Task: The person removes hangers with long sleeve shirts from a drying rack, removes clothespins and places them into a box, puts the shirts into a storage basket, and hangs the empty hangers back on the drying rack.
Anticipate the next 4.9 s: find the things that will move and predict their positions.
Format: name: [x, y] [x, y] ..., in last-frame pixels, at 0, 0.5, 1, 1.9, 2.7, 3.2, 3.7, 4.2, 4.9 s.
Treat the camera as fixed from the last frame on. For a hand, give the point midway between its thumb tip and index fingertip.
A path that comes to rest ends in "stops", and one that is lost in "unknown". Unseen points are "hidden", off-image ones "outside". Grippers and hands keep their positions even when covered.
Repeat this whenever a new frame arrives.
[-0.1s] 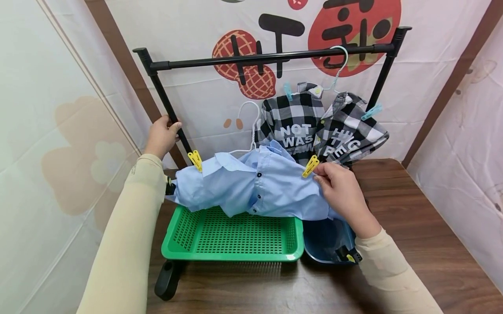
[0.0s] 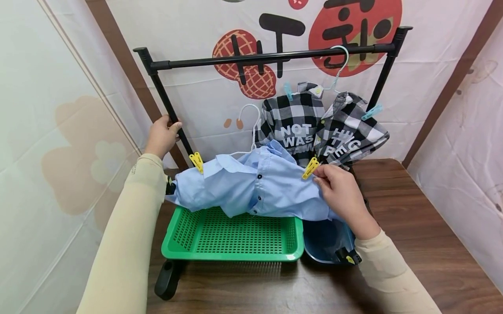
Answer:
white wire hanger: [255, 139] [255, 143] [256, 144] [254, 143] [253, 144] [252, 144] [249, 146] [243, 149] [241, 151]
yellow clothespin: [197, 162] [199, 166] [201, 168] [198, 170] [198, 171] [197, 170] [193, 174] [190, 180] [188, 184]
left hand: [170, 122] [171, 123] [171, 123] [171, 136] [164, 149] [163, 164] [168, 180] [175, 192] [177, 197]

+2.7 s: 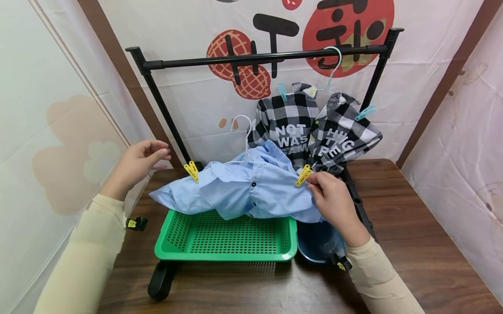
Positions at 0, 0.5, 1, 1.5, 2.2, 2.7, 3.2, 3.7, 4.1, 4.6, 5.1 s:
white wire hanger: [247, 144] [246, 144] [243, 146] [237, 149] [235, 151] [232, 154] [231, 152] [230, 151] [233, 151] stops
yellow clothespin: [192, 171] [191, 171] [187, 174] [183, 180] [182, 185] [180, 192] [177, 188] stops
left hand: [157, 149] [156, 164] [162, 181] [168, 192] [170, 197] [171, 203] [167, 199] [162, 195] [164, 195] stops

